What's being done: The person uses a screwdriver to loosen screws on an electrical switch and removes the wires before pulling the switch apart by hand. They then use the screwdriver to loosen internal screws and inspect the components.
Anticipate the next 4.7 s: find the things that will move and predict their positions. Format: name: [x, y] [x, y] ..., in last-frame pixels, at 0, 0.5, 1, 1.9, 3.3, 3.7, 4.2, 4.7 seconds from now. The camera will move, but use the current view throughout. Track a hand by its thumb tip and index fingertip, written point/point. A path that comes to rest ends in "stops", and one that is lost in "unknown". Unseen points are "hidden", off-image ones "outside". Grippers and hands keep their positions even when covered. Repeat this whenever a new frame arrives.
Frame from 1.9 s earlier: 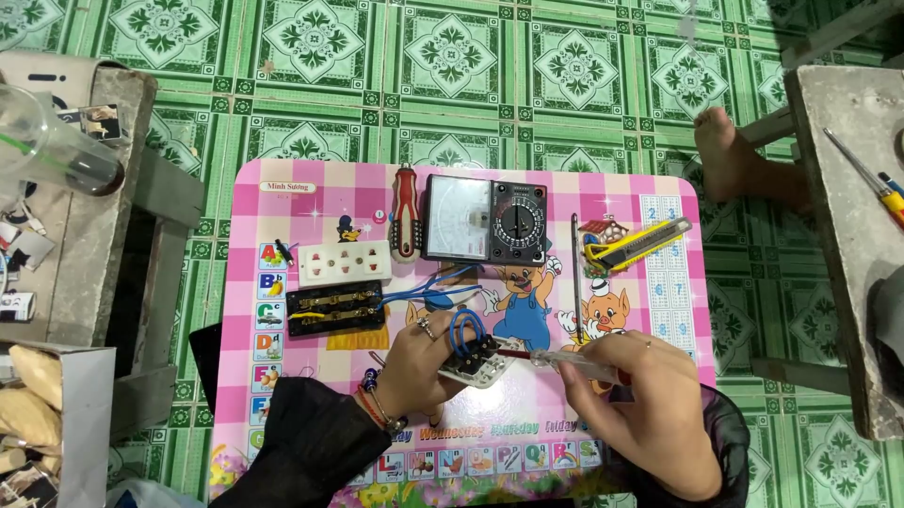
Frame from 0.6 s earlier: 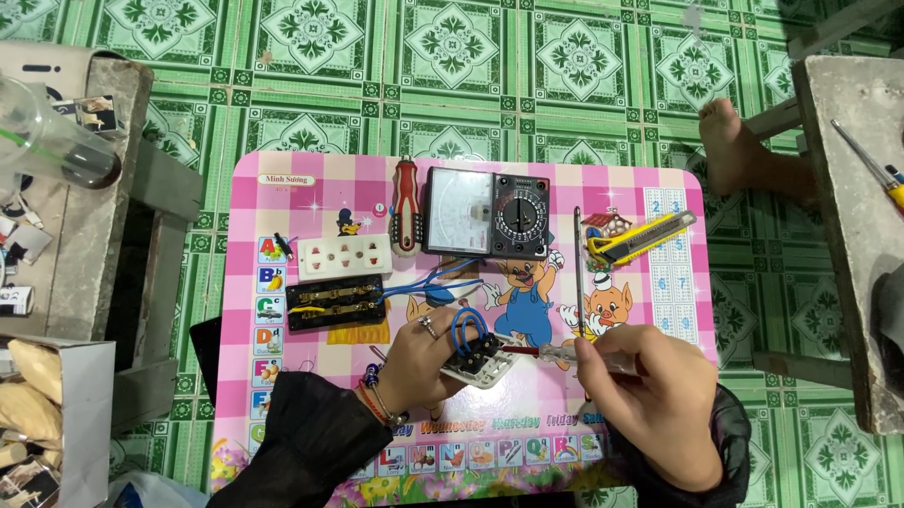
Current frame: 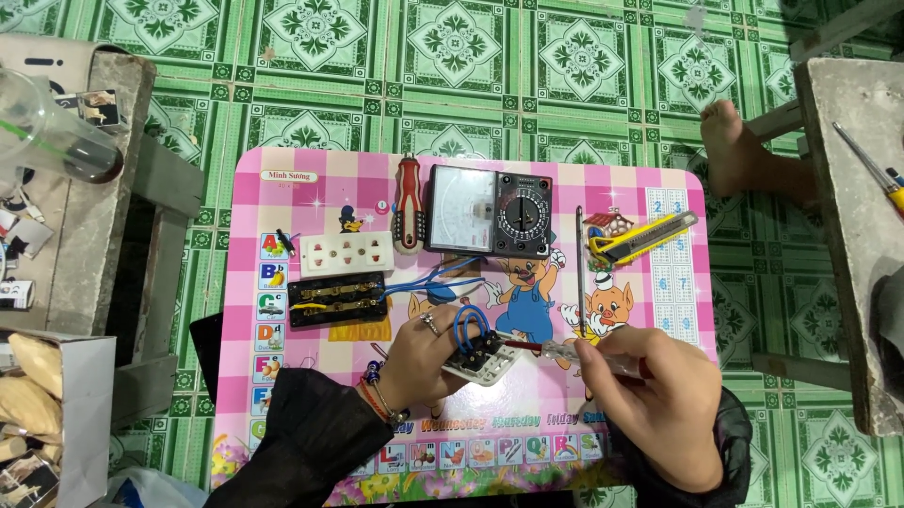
clear-handled tester screwdriver with red cap: [575, 356] [571, 356] [575, 363] [590, 380] [582, 374] [575, 358] stops
right hand: [583, 348]/[604, 356] [576, 356]/[599, 357] [575, 361]/[596, 363] [576, 382]/[612, 374] [590, 385]/[593, 370] [602, 372]/[601, 356] [572, 368]/[594, 358] [573, 373]/[599, 359]

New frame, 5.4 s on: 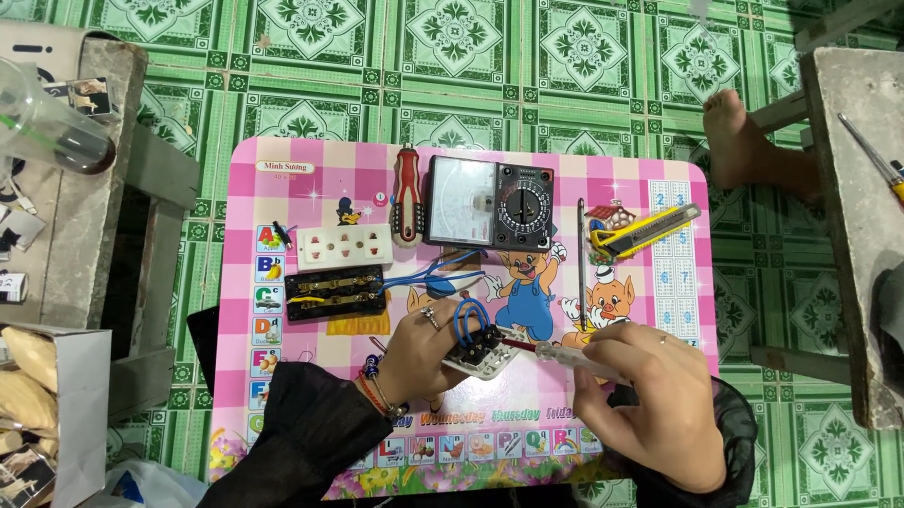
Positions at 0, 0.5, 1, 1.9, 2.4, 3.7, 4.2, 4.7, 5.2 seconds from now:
white electrical switch with blue wires: [480, 350] [480, 348] [480, 349] [480, 350] [481, 348] [489, 378] [483, 369] [487, 365] [492, 366]
clear-handled tester screwdriver with red cap: [573, 358] [571, 357] [571, 355] [572, 359] [572, 355] [628, 351] [621, 343] [616, 336] [621, 364]
left hand: [481, 356]/[481, 322] [480, 354]/[480, 320] [480, 358]/[480, 322] [482, 356]/[481, 323] [481, 354]/[480, 321] [493, 379]/[498, 349] [496, 378]/[492, 350] [495, 380]/[497, 346] [495, 384]/[497, 343]
right hand: [580, 364]/[594, 352] [569, 363]/[594, 363] [576, 366]/[588, 358] [581, 367]/[603, 374] [571, 364]/[591, 345] [536, 362]/[538, 374] [530, 352]/[519, 360] [519, 353]/[526, 359] [521, 214]/[526, 211]

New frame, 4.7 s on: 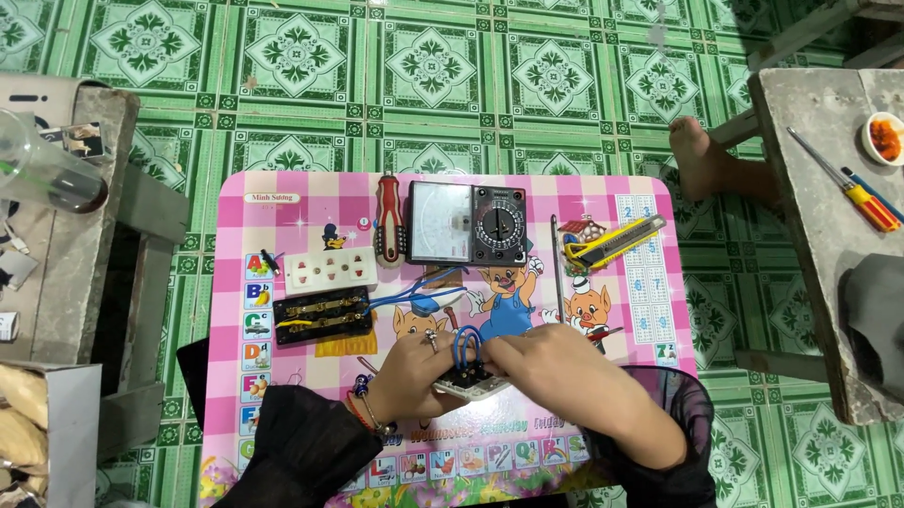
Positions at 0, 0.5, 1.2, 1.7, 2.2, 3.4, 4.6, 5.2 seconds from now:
clear-handled tester screwdriver with red cap: [589, 339] [593, 363] [600, 414] [566, 394] [559, 379] [542, 367] stops
left hand: [479, 389]/[479, 357] [479, 393]/[480, 353] [473, 375]/[465, 337] [473, 380]/[469, 339] [475, 382]/[470, 340] [473, 377]/[466, 340] [466, 371]/[466, 335] [469, 380]/[465, 334]
right hand: [500, 361]/[507, 367] [497, 230]/[502, 227] [598, 438]/[597, 414] [549, 405]/[590, 388] [560, 391]/[584, 381] [537, 379]/[562, 380] [543, 379]/[567, 387] [549, 365]/[568, 360]

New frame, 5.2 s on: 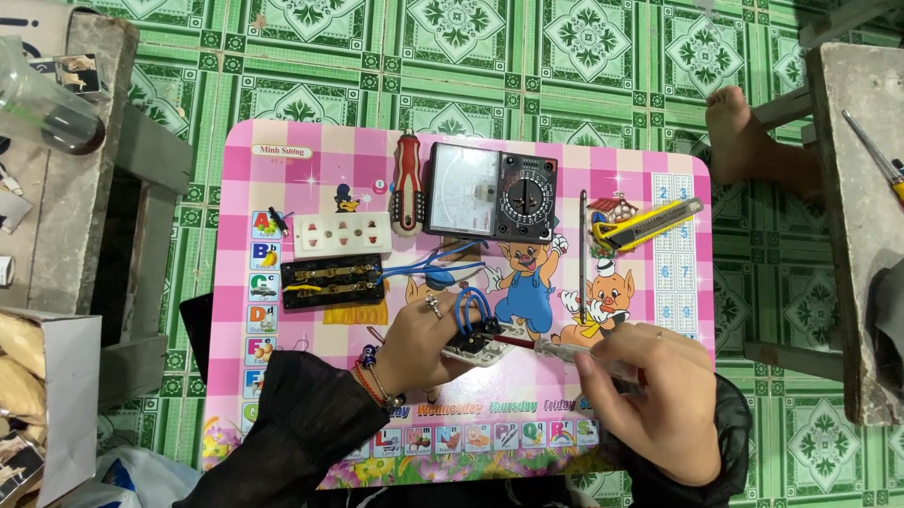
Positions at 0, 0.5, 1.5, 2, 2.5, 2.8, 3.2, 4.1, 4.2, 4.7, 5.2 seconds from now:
clear-handled tester screwdriver with red cap: [571, 354] [574, 356] [575, 360] [568, 373] [589, 385] [577, 385] [577, 379] [579, 372] [580, 372] [576, 358] [574, 347]
right hand: [581, 356]/[603, 353] [576, 368]/[603, 350] [597, 362]/[611, 353] [554, 385]/[555, 373] [568, 387]/[577, 387] [563, 385]/[577, 382] [562, 383]/[576, 379] [566, 362]/[591, 377] [567, 362]/[589, 375] [566, 360]/[597, 342] [587, 359]/[618, 335]

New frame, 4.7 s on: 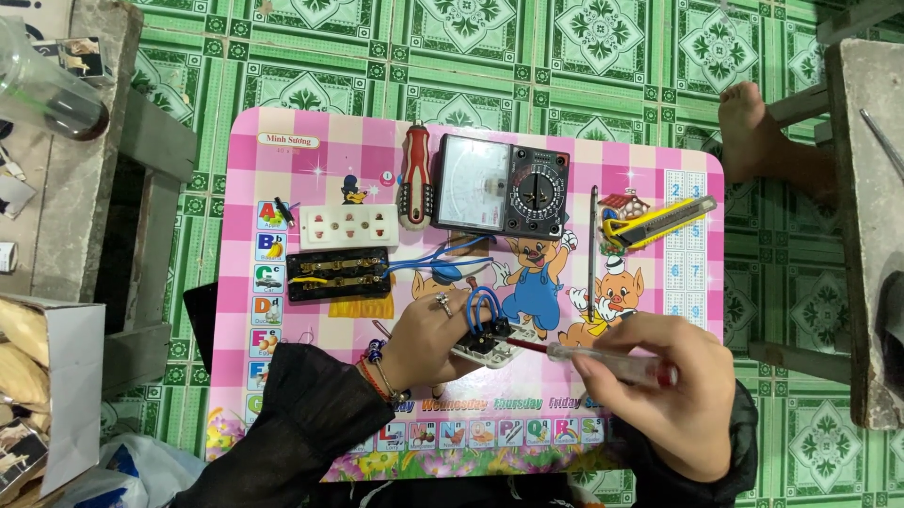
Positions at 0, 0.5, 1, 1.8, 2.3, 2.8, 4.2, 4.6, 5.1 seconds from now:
clear-handled tester screwdriver with red cap: [590, 358] [588, 347] [588, 349] [582, 345] [603, 359] hidden hidden hidden [614, 248]
right hand: [580, 361]/[612, 342] [602, 360]/[635, 336] [599, 355]/[622, 349] [592, 355]/[607, 338] [599, 352]/[592, 351] [502, 351]/[528, 356] [524, 355]/[527, 356] [542, 200]/[544, 188] [591, 254]/[573, 231]

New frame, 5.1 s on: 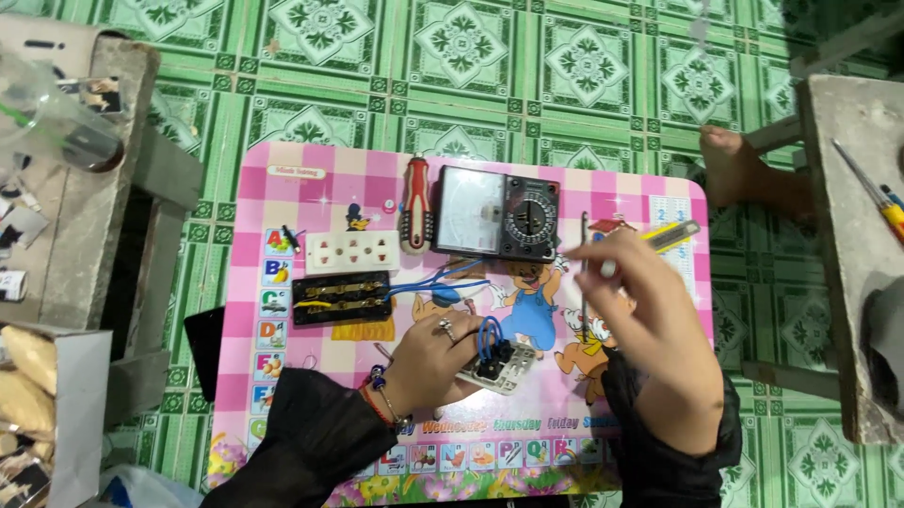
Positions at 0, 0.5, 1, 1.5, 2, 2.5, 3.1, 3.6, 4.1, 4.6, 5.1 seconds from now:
clear-handled tester screwdriver with red cap: [602, 270] [603, 309] [580, 368] [580, 363] [574, 386] [573, 376] [566, 363] [571, 376] stops
left hand: [499, 370]/[494, 336] [493, 373]/[490, 334] [495, 384]/[490, 328] [495, 388]/[490, 330] [498, 386]/[491, 326] [495, 389]/[490, 329] [495, 386]/[490, 329] [497, 388]/[492, 330] [498, 388]/[493, 330] [502, 386]/[492, 330] [504, 381]/[493, 334]
right hand: [581, 276]/[563, 255] [609, 307]/[609, 304] [582, 382]/[597, 367] [565, 368]/[593, 357] [565, 404]/[588, 392] [571, 361]/[594, 381] [570, 376]/[588, 357] [569, 379]/[590, 378] [579, 382]/[584, 365] [569, 386]/[582, 370] [563, 377]/[588, 360]

